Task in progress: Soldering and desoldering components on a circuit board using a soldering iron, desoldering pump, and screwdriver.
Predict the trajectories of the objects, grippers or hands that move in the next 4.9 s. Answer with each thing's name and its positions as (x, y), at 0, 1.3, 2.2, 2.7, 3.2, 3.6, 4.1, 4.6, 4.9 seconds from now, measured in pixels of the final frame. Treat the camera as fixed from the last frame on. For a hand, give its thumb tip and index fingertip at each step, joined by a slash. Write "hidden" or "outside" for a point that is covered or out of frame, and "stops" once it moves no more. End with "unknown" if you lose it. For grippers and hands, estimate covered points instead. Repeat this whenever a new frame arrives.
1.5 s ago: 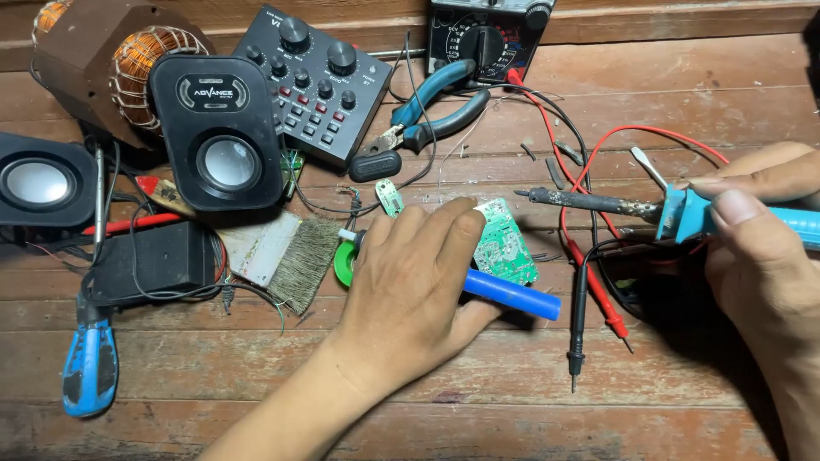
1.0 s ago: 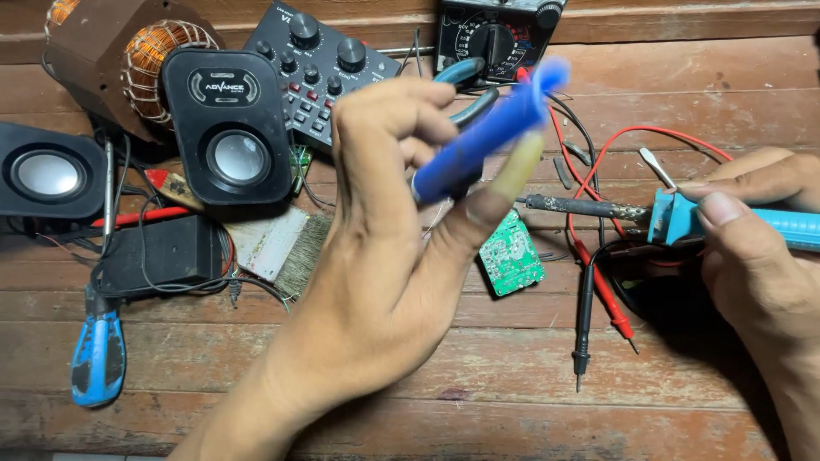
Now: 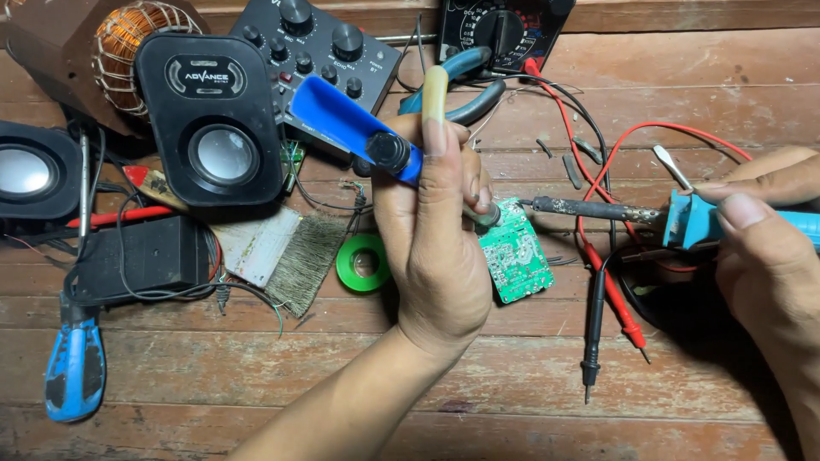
blue desoldering pump: (400, 159) (407, 161) (409, 170) (414, 171) (418, 173) (418, 175) (425, 176) (430, 197) (431, 196)
left hand: (432, 134)/(460, 150) (456, 148)/(474, 144) (443, 147)/(477, 160) (447, 150)/(483, 165) (452, 153)/(485, 167) (449, 157)/(485, 173) (463, 155)/(490, 169) (485, 190)/(484, 172) (487, 193)/(492, 174)
right hand: (740, 203)/(715, 192) (736, 210)/(712, 200) (730, 216)/(727, 209) (729, 216)/(724, 206) stops

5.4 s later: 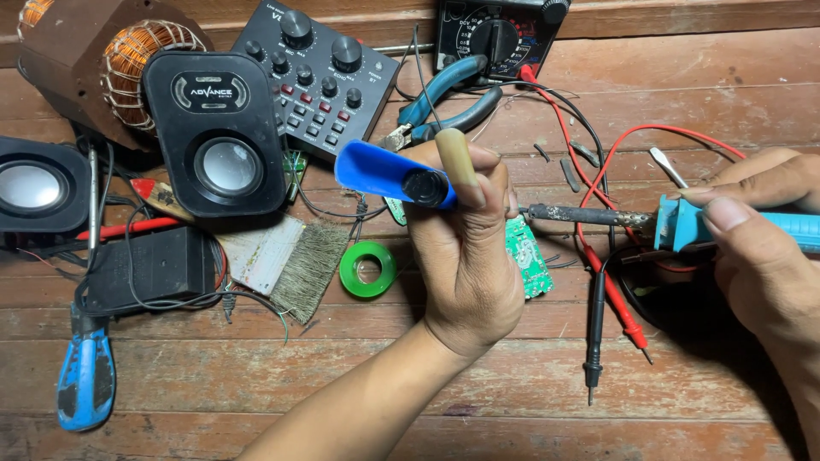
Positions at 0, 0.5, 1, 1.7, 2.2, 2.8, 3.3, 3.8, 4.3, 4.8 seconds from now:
blue desoldering pump: (429, 187) (438, 196) (478, 183) (402, 217) (390, 139) (444, 154) (416, 159) (427, 155) (431, 151) (433, 171)
soldering iron with light blue handle: (680, 224) (682, 225) (697, 220) (694, 221) (693, 225) (689, 225) (684, 224) (684, 224) (687, 227) (689, 229)
left hand: (479, 182)/(488, 171) (507, 210)/(500, 174) (531, 186)/(536, 181) (387, 323)/(460, 217) (425, 134)/(427, 50) (450, 172)/(458, 148) (401, 171)/(466, 158) (417, 197)/(474, 132) (433, 189)/(472, 130) (513, 175)/(486, 148)
right hand: (719, 206)/(711, 200) (719, 207)/(711, 200) (742, 205)/(719, 191) (739, 201)/(720, 195) (736, 207)/(719, 200) (728, 207)/(721, 200) (718, 206)/(715, 198) (720, 205)/(716, 200) stops

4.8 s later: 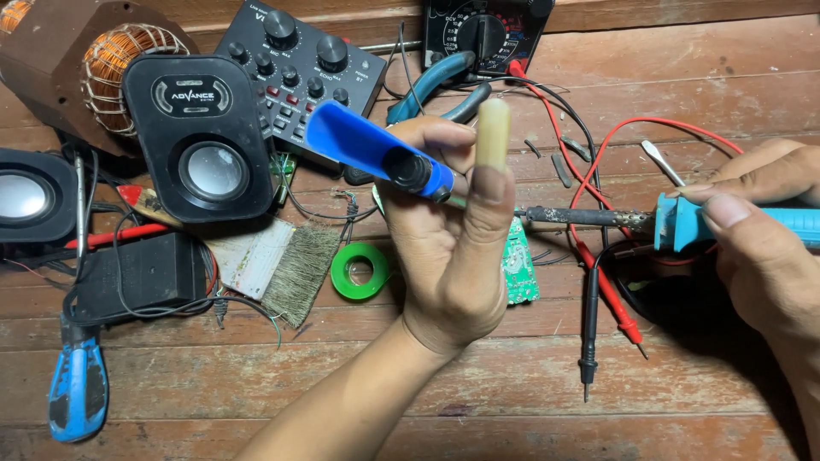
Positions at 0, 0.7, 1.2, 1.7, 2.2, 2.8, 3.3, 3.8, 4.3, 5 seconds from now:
blue desoldering pump: (416, 172) (424, 171) (422, 173) (415, 172) (418, 174) (424, 178) (455, 187) (497, 179) (407, 204) (374, 130)
soldering iron with light blue handle: (682, 223) (682, 223) (681, 223) (680, 223) (682, 224) (682, 223) (689, 222) (699, 217) stops
left hand: (496, 175)/(471, 147) (477, 163)/(474, 147) (467, 174)/(481, 155) (458, 169)/(473, 155) (464, 176)/(478, 157) (482, 188)/(485, 165) (515, 212)/(514, 169) (552, 222)/(554, 178) (379, 267)/(458, 197) (406, 123)/(413, 75)
right hand: (717, 197)/(699, 195) (719, 204)/(706, 195) (718, 200)/(702, 197) (717, 201)/(701, 195) (721, 201)/(702, 195) (719, 202)/(703, 195) (732, 202)/(713, 190) (743, 198)/(720, 189) (741, 196)/(719, 188) (738, 194)/(728, 189)

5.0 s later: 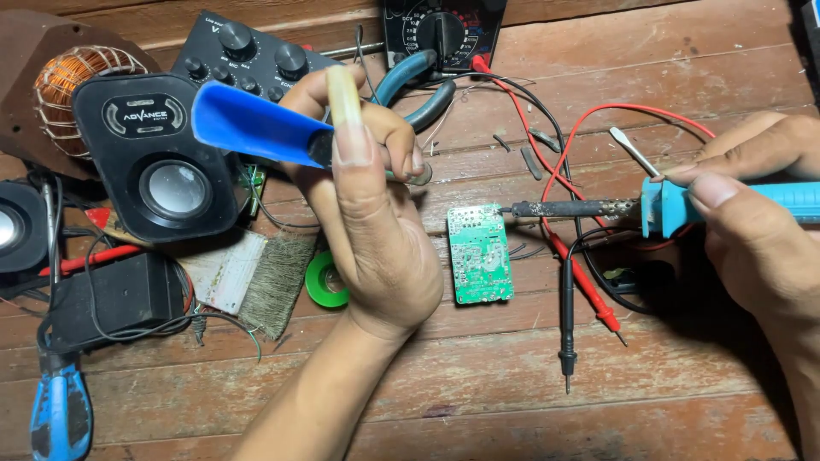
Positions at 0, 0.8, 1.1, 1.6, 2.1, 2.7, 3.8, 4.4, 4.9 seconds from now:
blue desoldering pump: (318, 145) (343, 186) (358, 188) (378, 187) (378, 185) (376, 198) (370, 197) (363, 191) (355, 185)
left hand: (344, 137)/(357, 84) (383, 177)/(385, 124) (406, 181)/(405, 134) (435, 186)/(428, 133) (438, 183)/(430, 132) (446, 197)/(425, 148) (428, 185)/(422, 155) (392, 199)/(406, 146) (360, 208)/(407, 145)
right hand: (705, 181)/(696, 176) (685, 183)/(675, 179) (683, 183)/(675, 178) (691, 183)/(678, 179) (693, 185)/(677, 178) (687, 187)/(677, 183) (686, 188)/(681, 183) (688, 187)/(678, 183) (694, 189)/(681, 182)

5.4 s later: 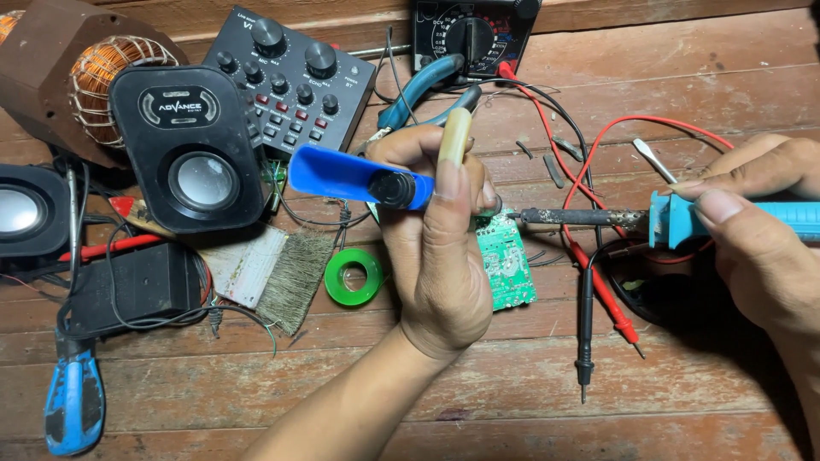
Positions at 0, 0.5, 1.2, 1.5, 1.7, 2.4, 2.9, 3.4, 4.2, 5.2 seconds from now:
blue desoldering pump: (402, 190) (400, 191) (383, 193) (388, 193) (392, 194) (403, 199) (402, 199) (427, 208) (517, 211) (389, 204)
soldering iron with light blue handle: (676, 220) (677, 220) (677, 219) (677, 221) (678, 221) (677, 221) (677, 221) (676, 220) (696, 205) (701, 223)
left hand: (450, 173)/(447, 146) (440, 178)/(454, 155) (407, 176)/(433, 156) (413, 178)/(438, 158) (420, 179)/(442, 158) (436, 186)/(457, 166) (434, 186)/(455, 167) (477, 199)/(480, 164) (565, 231)/(564, 180) (371, 209)/(451, 199)
right hand: (713, 199)/(702, 192) (715, 197)/(698, 191) (715, 197)/(701, 190) (716, 200)/(702, 192) (716, 201)/(702, 194) (715, 200)/(704, 193) (715, 198)/(701, 191) (715, 196)/(699, 190) (739, 182)/(722, 174) (743, 200)/(719, 194)

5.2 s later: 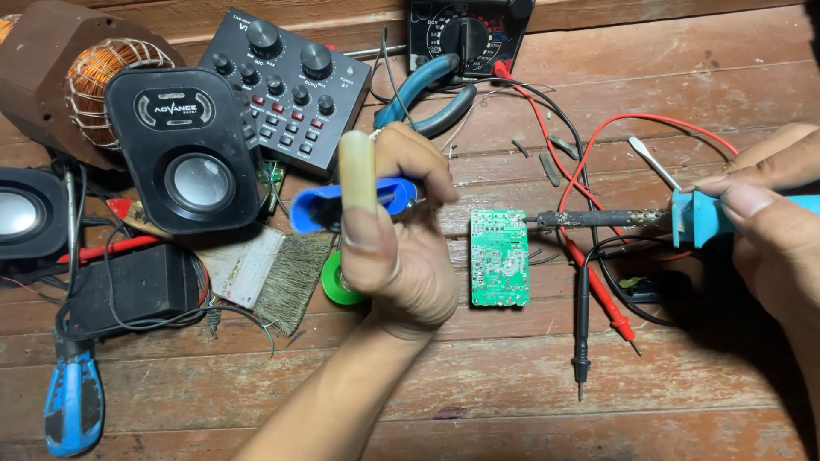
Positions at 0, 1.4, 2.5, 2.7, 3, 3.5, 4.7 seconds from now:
blue desoldering pump: (382, 201) (393, 145) (370, 161) (368, 162) (373, 170) (379, 159) (387, 183)
soldering iron with light blue handle: (697, 219) (668, 215) (667, 215) (665, 214) (665, 213) (667, 215) (670, 218)
left hand: (362, 206)/(445, 196) (377, 165)/(436, 136) (325, 187)/(428, 127) (322, 201)/(422, 124) (336, 195)/(421, 139) (357, 188)/(427, 138) (424, 170)/(432, 138)
right hand: (739, 195)/(715, 190) (703, 190)/(693, 189) (702, 193)/(694, 188) (700, 194)/(689, 186) stops

